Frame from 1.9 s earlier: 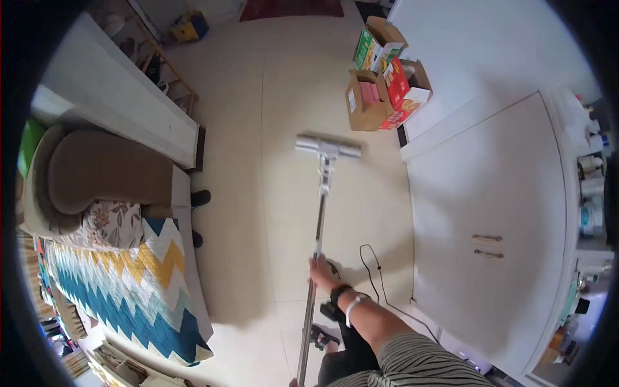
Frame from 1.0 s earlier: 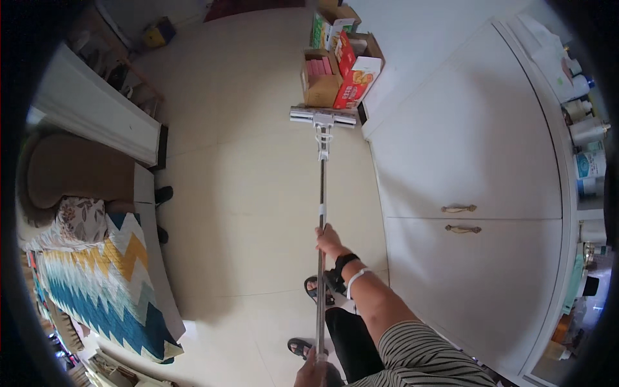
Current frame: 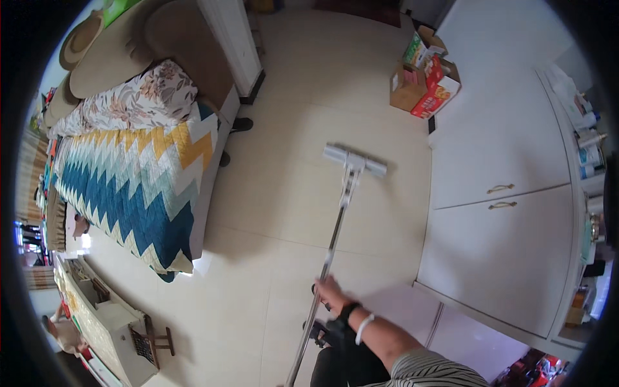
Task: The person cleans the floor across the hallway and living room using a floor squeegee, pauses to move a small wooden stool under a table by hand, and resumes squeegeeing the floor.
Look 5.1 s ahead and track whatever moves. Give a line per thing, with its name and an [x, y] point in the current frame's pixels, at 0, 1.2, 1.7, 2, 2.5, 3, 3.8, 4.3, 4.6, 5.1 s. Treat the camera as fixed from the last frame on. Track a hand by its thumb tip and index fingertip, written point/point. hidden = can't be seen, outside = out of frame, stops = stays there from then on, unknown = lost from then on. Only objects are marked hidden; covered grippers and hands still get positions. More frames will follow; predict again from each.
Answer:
long-handled floor squeegee mop: [343, 207] [247, 261] [234, 223] [240, 301] [249, 326] [309, 281] [298, 337] [368, 305] [347, 352] outside
left hand: outside outside [235, 364]/[238, 369] outside outside outside outside outside outside outside
right hand: [314, 279]/[317, 283] [237, 338]/[242, 344] [246, 258]/[252, 261] [235, 361]/[238, 366] [225, 384]/[226, 386] [288, 309]/[291, 309] outside [337, 337]/[346, 330] [310, 382]/[310, 383] outside

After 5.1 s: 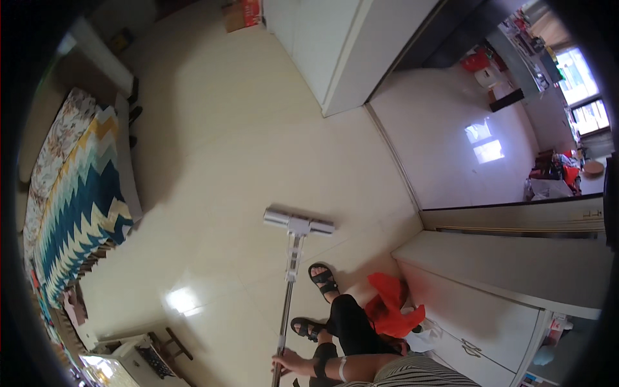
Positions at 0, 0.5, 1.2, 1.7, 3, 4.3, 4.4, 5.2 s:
long-handled floor squeegee mop: [291, 276] [361, 176] [333, 237] [378, 159] [344, 198] [274, 294] [271, 291] [279, 191]
left hand: outside [278, 354]/[277, 354] outside [215, 264]/[198, 261] outside outside outside [300, 384]/outside
right hand: [272, 354]/[275, 357] [330, 222]/[334, 224] [285, 299]/[287, 302] [329, 176]/[327, 181] [306, 265]/[312, 268] [227, 360]/[237, 360] [229, 359]/[239, 358] [274, 260]/[283, 265]

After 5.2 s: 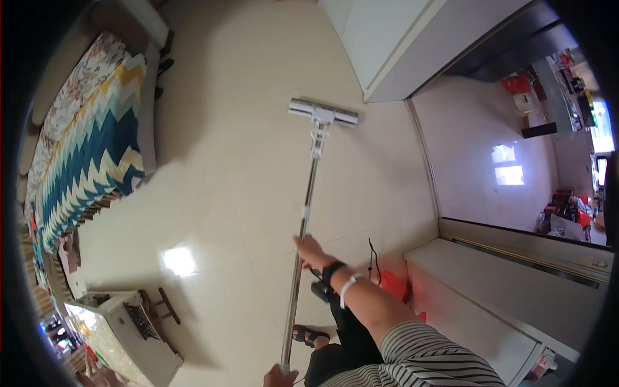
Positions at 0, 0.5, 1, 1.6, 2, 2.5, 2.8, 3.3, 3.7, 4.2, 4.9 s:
long-handled floor squeegee mop: [314, 166] [272, 330] [192, 241] [230, 306] [232, 322] [154, 250] [171, 279] [223, 325] [180, 216] [228, 321] [254, 173]
left hand: [295, 370]/[288, 374] outside [253, 386]/outside outside outside [198, 331]/[192, 318] [217, 366]/[213, 356] outside [193, 302]/[191, 287] outside [229, 261]/[230, 247]
right hand: [294, 238]/[301, 244] outside [222, 298]/[227, 301] [259, 379]/[266, 381] outside [285, 341]/[288, 339] [309, 364]/[311, 360] [329, 363]/[333, 358] [350, 359]/[349, 358] [336, 371]/[337, 370] [357, 368]/[355, 368]

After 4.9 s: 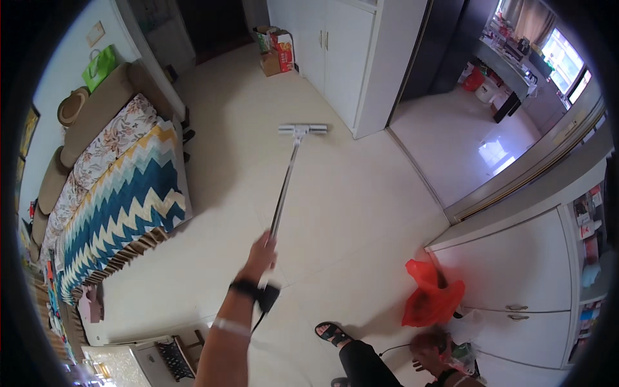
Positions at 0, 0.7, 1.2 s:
long-handled floor squeegee mop: [290, 166] [306, 302] [334, 206]
left hand: [275, 241]/[275, 234] outside [330, 340]/[328, 328]
right hand: [415, 355]/[413, 358] [407, 365]/[406, 365] [341, 338]/[330, 344]

